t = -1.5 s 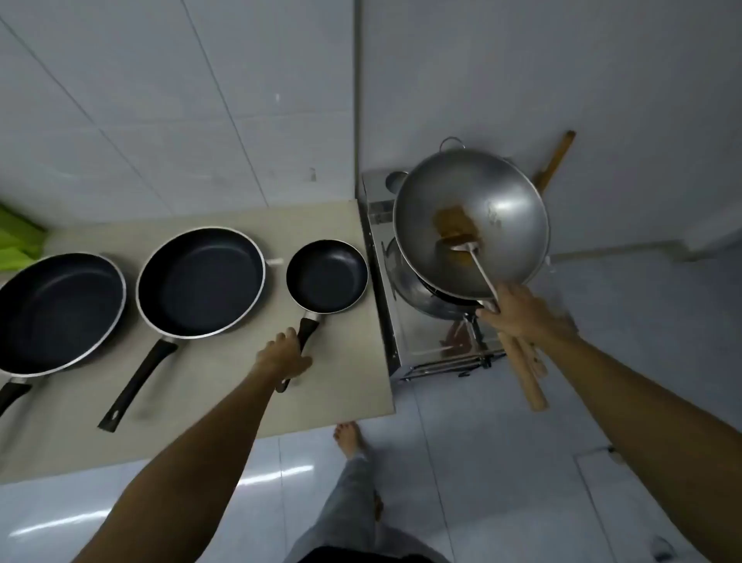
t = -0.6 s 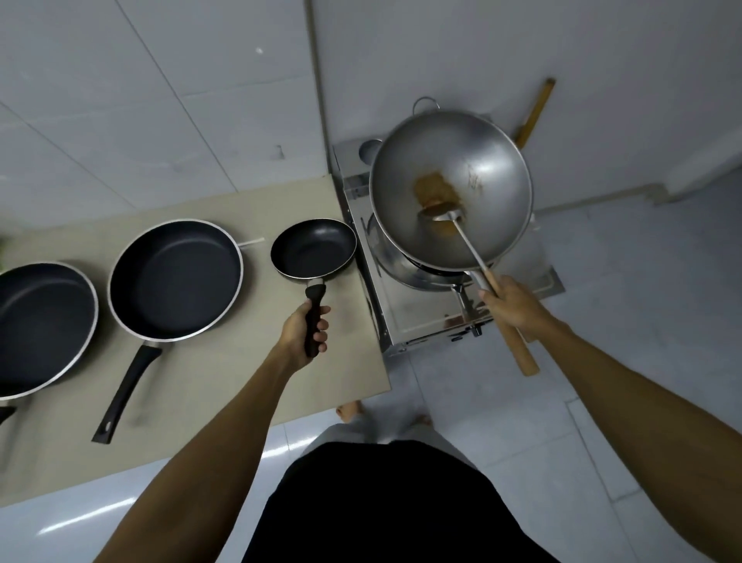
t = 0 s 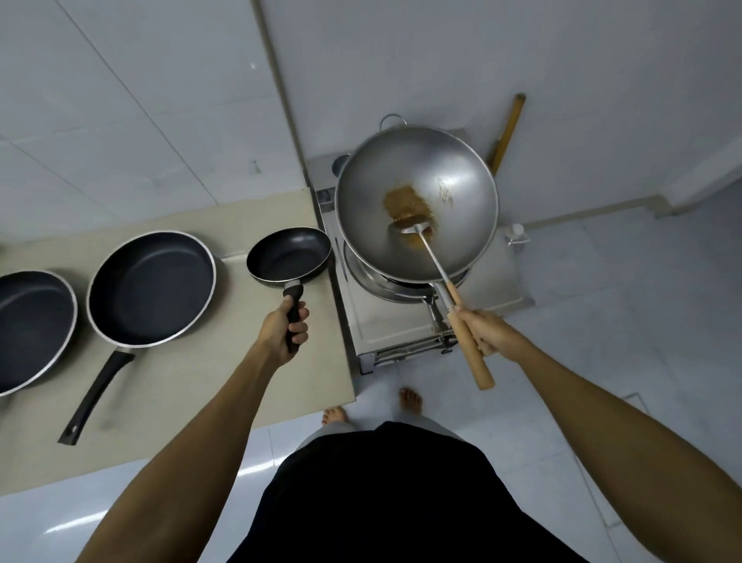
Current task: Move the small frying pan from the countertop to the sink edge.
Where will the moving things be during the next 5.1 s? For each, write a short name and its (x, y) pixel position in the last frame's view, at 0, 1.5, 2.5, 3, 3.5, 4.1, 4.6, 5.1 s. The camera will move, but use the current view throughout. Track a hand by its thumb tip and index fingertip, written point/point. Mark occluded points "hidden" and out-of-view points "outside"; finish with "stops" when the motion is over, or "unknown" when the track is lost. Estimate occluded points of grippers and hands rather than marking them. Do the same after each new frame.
small black frying pan: (289, 257) (311, 288) (29, 453) outside outside outside outside outside
steel wok with spatula: (416, 205) (437, 221) (227, 298) outside outside outside outside outside
left hand: (293, 299)/(304, 308) (342, 342)/(356, 343) (113, 508)/(127, 507) outside outside outside outside outside
right hand: (455, 303)/(455, 325) (468, 323)/(478, 340) (313, 409)/(328, 433) (94, 476)/(127, 485) outside outside outside outside

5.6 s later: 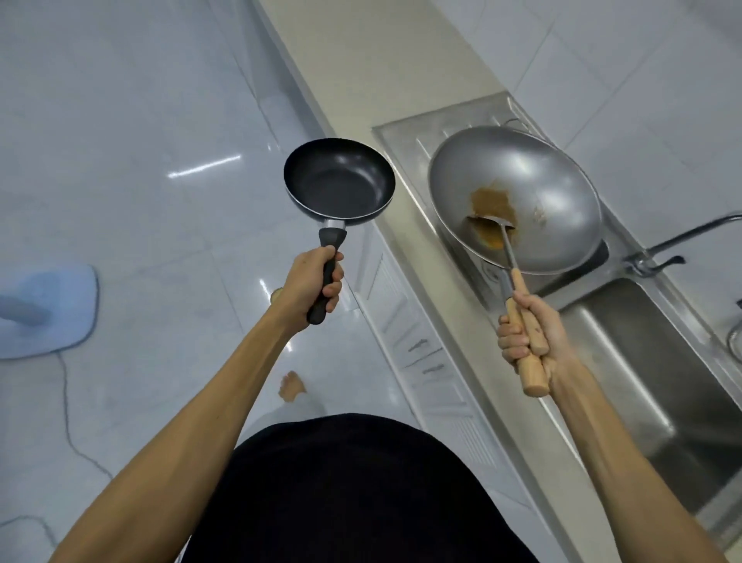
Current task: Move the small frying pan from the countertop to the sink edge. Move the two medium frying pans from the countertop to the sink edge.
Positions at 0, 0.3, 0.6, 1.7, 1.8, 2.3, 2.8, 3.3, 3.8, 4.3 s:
small black frying pan: (339, 180) (305, 113) (325, 62) (421, 9) (423, 9) (432, 16) (440, 27) (438, 45) stops
steel wok with spatula: (515, 201) (498, 173) (499, 149) (503, 145) (501, 145) (498, 147) (500, 153) (503, 164) stops
left hand: (333, 254)/(344, 263) (285, 181)/(296, 193) (299, 121)/(308, 131) (389, 27)/(384, 36) (391, 24)/(386, 32) (402, 28)/(394, 36) (407, 41)/(399, 49) (382, 77)/(382, 75) (400, 60)/(399, 59) (438, 80)/(462, 79)
right hand: (509, 298)/(510, 322) (459, 236)/(456, 258) (445, 190)/(440, 207) (418, 115)/(404, 120) (414, 112)/(400, 115) (404, 111)/(390, 125) (404, 121)/(387, 138) (383, 152)/(386, 160) (388, 139)/(396, 162) (419, 127)/(418, 173)

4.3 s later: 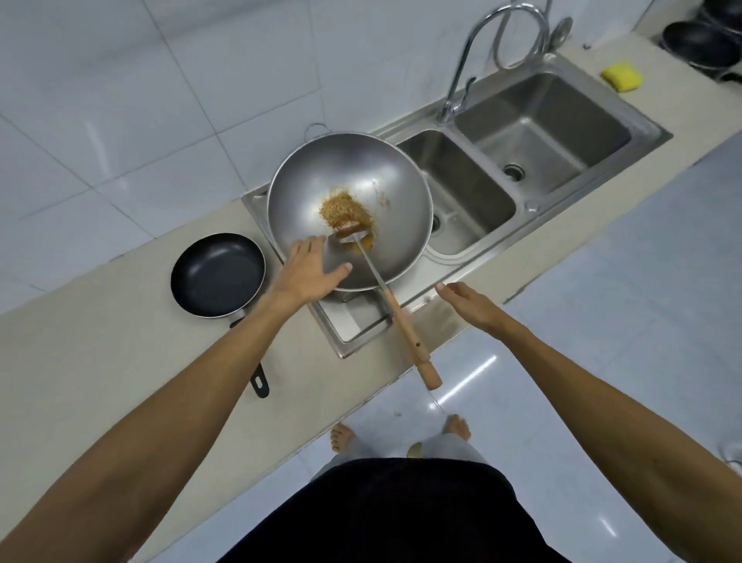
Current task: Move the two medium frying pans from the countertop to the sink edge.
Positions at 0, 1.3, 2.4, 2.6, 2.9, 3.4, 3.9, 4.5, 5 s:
medium black frying pan: (700, 45) (700, 45) (700, 45) (700, 45) (700, 45) (700, 45) (700, 45) (699, 47) (733, 21)
medium black frying pan: (725, 12) (725, 12) (725, 12) (725, 12) (725, 12) (725, 12) (725, 12) (728, 21) outside
left hand: (349, 263)/(321, 238) outside/(710, 137) outside outside outside outside outside outside outside
right hand: (435, 282)/(445, 287) outside outside outside outside outside outside outside outside

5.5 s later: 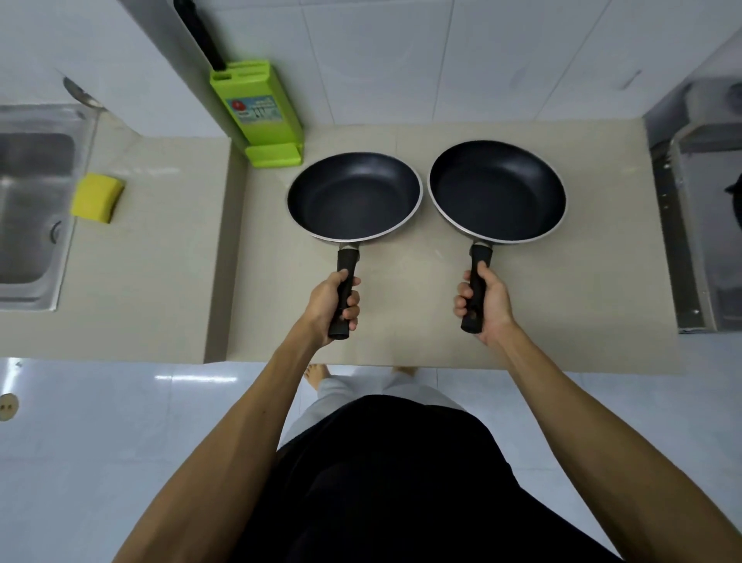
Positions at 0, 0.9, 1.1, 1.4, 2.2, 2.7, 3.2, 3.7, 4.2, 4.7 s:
medium black frying pan: (355, 197) (316, 208) (277, 230) (184, 286) outside outside outside outside outside outside
medium black frying pan: (497, 192) (491, 209) (473, 217) (412, 240) (122, 241) outside outside outside outside outside
left hand: (346, 276)/(358, 288) (310, 309)/(322, 322) (271, 349)/(283, 362) (176, 439)/(191, 450) outside outside outside outside outside outside
right hand: (476, 265)/(466, 281) (471, 281)/(460, 301) (456, 310)/(440, 333) (389, 380)/(378, 408) (113, 384)/(119, 410) outside outside outside outside outside

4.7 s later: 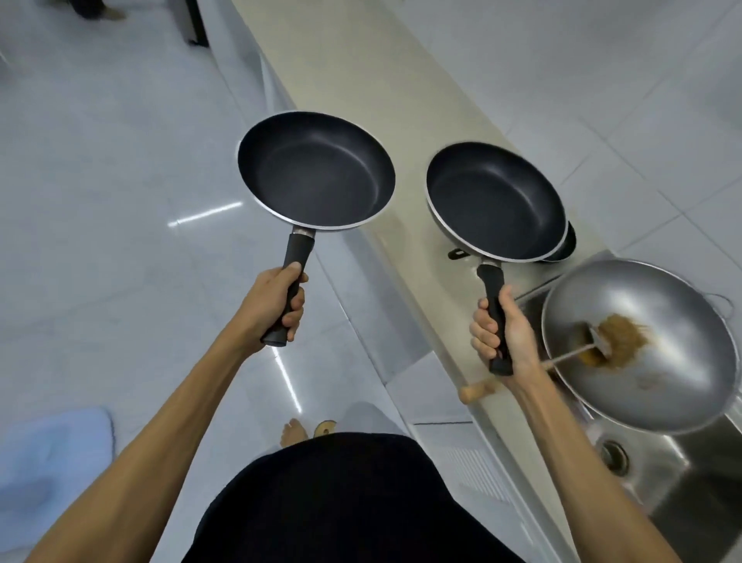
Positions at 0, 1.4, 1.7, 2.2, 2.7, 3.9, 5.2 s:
medium black frying pan: (315, 171) (415, 27) (416, 22) (416, 23) (419, 22) (422, 39) (424, 71)
medium black frying pan: (496, 202) (475, 97) (462, 99) (465, 101) (469, 104) (467, 127) (466, 127)
left hand: (299, 266)/(307, 283) (370, 60)/(366, 71) (371, 50)/(365, 60) (372, 48)/(366, 59) (375, 47)/(369, 58) (383, 61)/(377, 68) (372, 98)/(366, 111)
right hand: (501, 286)/(482, 307) (430, 135)/(417, 147) (417, 132)/(406, 140) (423, 132)/(411, 140) (420, 134)/(409, 145) (421, 160)/(401, 172) (407, 158)/(405, 177)

